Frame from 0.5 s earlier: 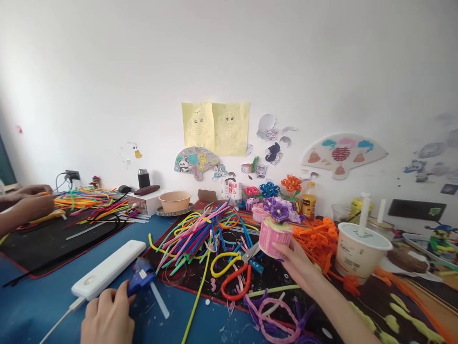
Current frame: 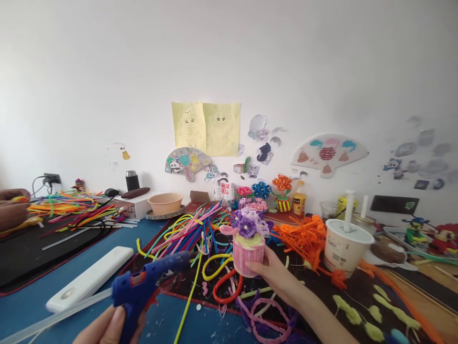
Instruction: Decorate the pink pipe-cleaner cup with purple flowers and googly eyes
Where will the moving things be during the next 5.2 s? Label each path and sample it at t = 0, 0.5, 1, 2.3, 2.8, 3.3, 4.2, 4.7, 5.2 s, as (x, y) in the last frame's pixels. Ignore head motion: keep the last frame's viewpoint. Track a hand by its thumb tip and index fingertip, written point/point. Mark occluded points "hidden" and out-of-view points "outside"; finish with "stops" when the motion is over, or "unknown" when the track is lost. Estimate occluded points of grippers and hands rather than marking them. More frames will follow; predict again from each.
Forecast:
pink pipe-cleaner cup with purple flowers: (248, 247) (246, 251) (242, 256) (240, 260) (240, 260) (239, 261) (239, 261) (243, 256) (244, 255)
blue hot glue gun: (146, 273) (163, 265) (183, 256) (180, 248) (181, 249) (181, 250) (181, 248) (168, 246) (182, 261)
right hand: (246, 264)/(244, 242) (244, 270)/(241, 245) (239, 276)/(238, 248) (237, 283)/(236, 254) (237, 283)/(235, 255) (237, 285)/(234, 255) (237, 284)/(234, 255) (240, 278)/(237, 251) (241, 279)/(239, 250)

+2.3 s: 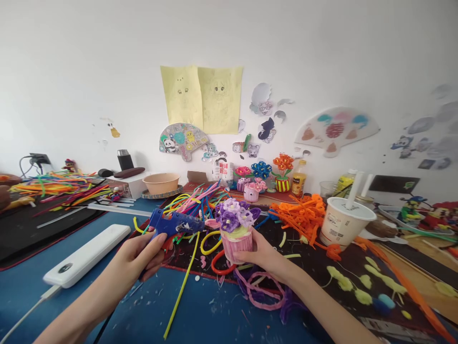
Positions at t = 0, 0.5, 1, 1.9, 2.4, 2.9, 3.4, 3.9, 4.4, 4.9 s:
pink pipe-cleaner cup with purple flowers: (237, 237) (237, 236) (236, 237) (236, 238) (239, 233) (241, 232) (245, 226) (250, 220) (249, 222) (245, 229)
blue hot glue gun: (172, 226) (174, 227) (173, 228) (172, 226) (156, 225) (170, 240) (181, 275) (136, 237) (191, 291) (191, 291)
left hand: (169, 234)/(153, 259) (171, 235)/(153, 259) (170, 236)/(151, 263) (168, 235)/(151, 260) (152, 235)/(137, 267) (167, 253)/(144, 290) (161, 289)/(161, 279) (130, 252)/(123, 257) unknown
right hand: (233, 258)/(232, 231) (233, 258)/(232, 232) (233, 260)/(231, 232) (234, 259)/(230, 232) (237, 254)/(234, 228) (237, 254)/(235, 227) (242, 246)/(239, 222) (247, 239)/(243, 217) (247, 241)/(242, 219) (243, 249)/(236, 222)

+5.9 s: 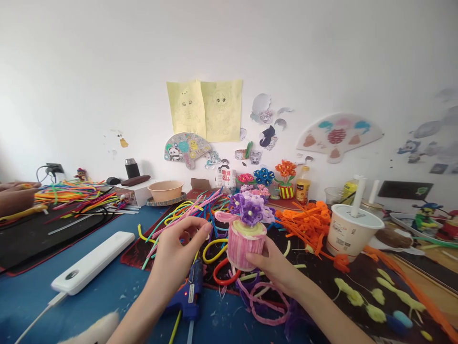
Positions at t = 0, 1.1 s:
right hand: (245, 257)/(239, 231) (251, 250)/(244, 229)

